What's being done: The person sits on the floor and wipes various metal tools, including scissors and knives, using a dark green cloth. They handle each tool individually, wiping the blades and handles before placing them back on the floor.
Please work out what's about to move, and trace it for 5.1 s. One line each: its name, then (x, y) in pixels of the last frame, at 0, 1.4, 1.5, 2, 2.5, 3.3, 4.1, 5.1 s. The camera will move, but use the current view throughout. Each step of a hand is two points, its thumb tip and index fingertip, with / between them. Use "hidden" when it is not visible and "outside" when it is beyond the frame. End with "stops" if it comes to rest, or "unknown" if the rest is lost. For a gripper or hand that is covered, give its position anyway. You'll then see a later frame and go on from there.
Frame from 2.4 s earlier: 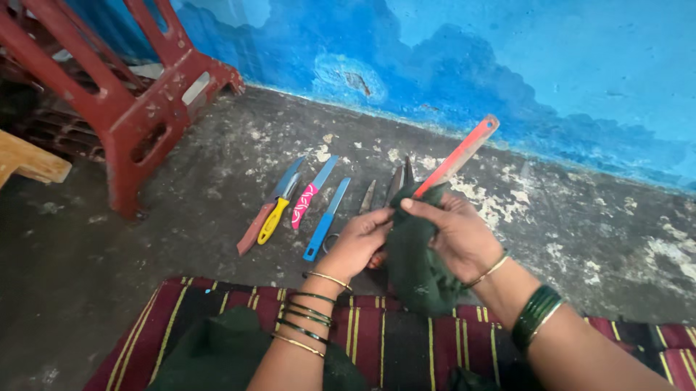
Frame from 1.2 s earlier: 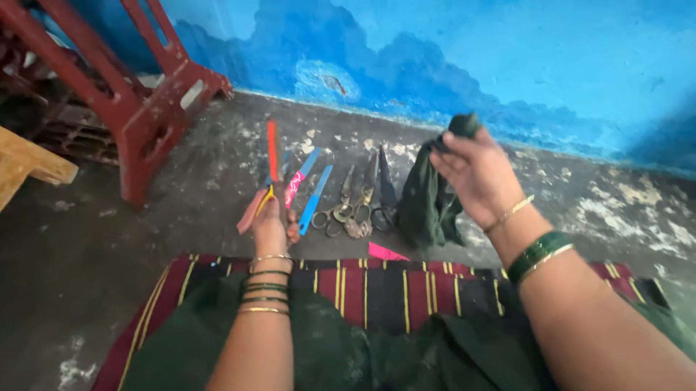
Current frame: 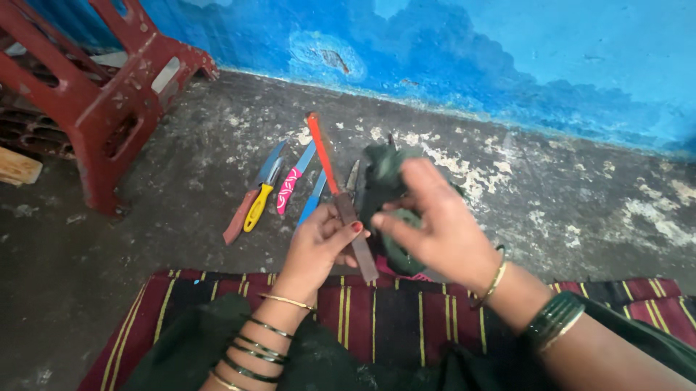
red-bladed knife with brown handle: (338, 195) (410, 208) (403, 190) (399, 193) (334, 171) (359, 189) (377, 201) (394, 210)
dark green cloth: (389, 195) (426, 191) (432, 183) (421, 204) (424, 189) (435, 198) (410, 220) (449, 202)
left hand: (354, 223)/(353, 210) (403, 253)/(400, 234) (390, 240)/(389, 226) (387, 232)/(381, 220) (334, 204)/(335, 195) (344, 221)/(329, 208) (371, 226)/(363, 213) (382, 233)/(377, 221)
right hand: (377, 221)/(381, 179) (427, 159)/(429, 139) (439, 144)/(448, 125) (428, 159)/(440, 139) (437, 143)/(448, 127) (448, 137)/(466, 113) (410, 183)/(413, 164) (472, 135)/(483, 116)

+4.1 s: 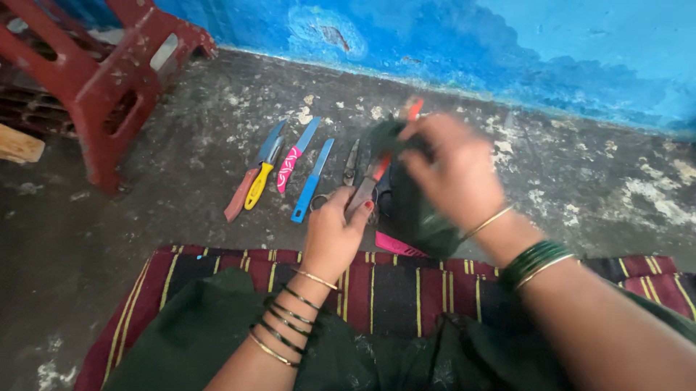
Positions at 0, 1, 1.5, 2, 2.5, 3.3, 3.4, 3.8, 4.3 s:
red-bladed knife with brown handle: (376, 177) (393, 186) (414, 183) (405, 183) (398, 182) (409, 185) (385, 172) (410, 184) (386, 175)
dark green cloth: (410, 195) (449, 178) (460, 178) (442, 185) (425, 189) (460, 180) (455, 178) (443, 190) (411, 200)
left hand: (369, 202)/(362, 189) (381, 210)/(375, 198) (390, 215)/(386, 199) (386, 212)/(380, 195) (384, 216)/(384, 203) (385, 218)/(387, 205) (374, 207)/(376, 200) (388, 214)/(384, 201) (375, 208)/(372, 197)
right hand: (411, 158)/(414, 137) (474, 108)/(486, 88) (490, 105)/(502, 88) (463, 112)/(471, 93) (435, 135)/(440, 117) (488, 107)/(504, 92) (475, 110)/(492, 93) (460, 123)/(470, 102) (414, 148)/(411, 130)

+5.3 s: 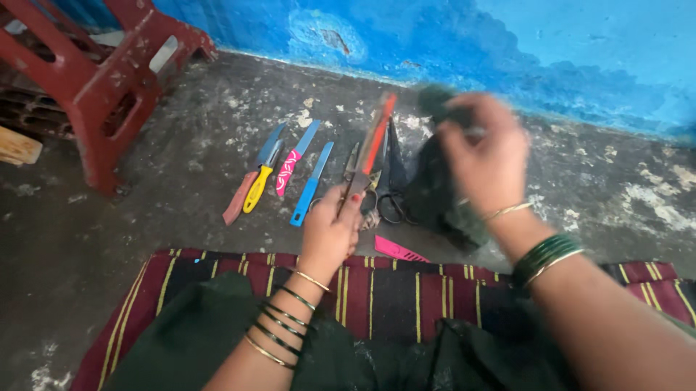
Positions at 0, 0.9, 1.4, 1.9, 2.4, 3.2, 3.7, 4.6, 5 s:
red-bladed knife with brown handle: (364, 169) (320, 177) (303, 167) (308, 160) (282, 158) (295, 165) (326, 175) (361, 166) (393, 185)
dark green cloth: (438, 179) (411, 202) (386, 226) (386, 225) (393, 228) (396, 219) (396, 219) (411, 213) (429, 196)
left hand: (361, 196)/(367, 197) (321, 193)/(338, 190) (319, 186)/(334, 185) (317, 183)/(331, 181) (314, 181)/(318, 172) (326, 187)/(330, 186) (348, 199)/(354, 193) (362, 203)/(356, 196) (373, 216)/(376, 200)
right hand: (448, 128)/(455, 109) (352, 239)/(335, 215) (379, 242)/(359, 232) (382, 234)/(360, 229) (399, 205)/(379, 201) (386, 219)/(369, 202) (386, 222)/(370, 206) (388, 182)/(374, 172) (437, 137)/(434, 121)

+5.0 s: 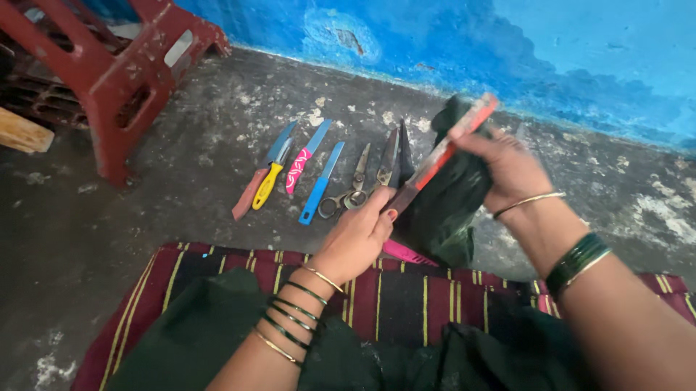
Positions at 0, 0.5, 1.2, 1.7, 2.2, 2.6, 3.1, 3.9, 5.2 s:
red-bladed knife with brown handle: (421, 179) (431, 163) (423, 179) (344, 189) (347, 172) stops
dark green cloth: (448, 195) (435, 207) (464, 186) (436, 196) (434, 197) (431, 194) (433, 195) (420, 219) (419, 212)
knife with pink patterned handle: (304, 154) (304, 154) (304, 154) (304, 154) (315, 152) (311, 156) (301, 169) (396, 189) (391, 196)
left hand: (391, 213)/(394, 197) (388, 205)/(389, 197) (378, 207)/(382, 206) (327, 211)/(326, 181) (308, 183)/(305, 165) (301, 187)/(303, 177) (301, 190)/(295, 185) (389, 229)/(393, 212) (391, 226)/(401, 196)
right hand: (460, 136)/(456, 120) (431, 155)/(428, 149) (486, 116)/(483, 114) (434, 156)/(428, 151) (428, 162)/(424, 157) (424, 164)/(420, 160) (427, 166)/(420, 155) (406, 185)/(406, 164) (414, 180)/(422, 160)

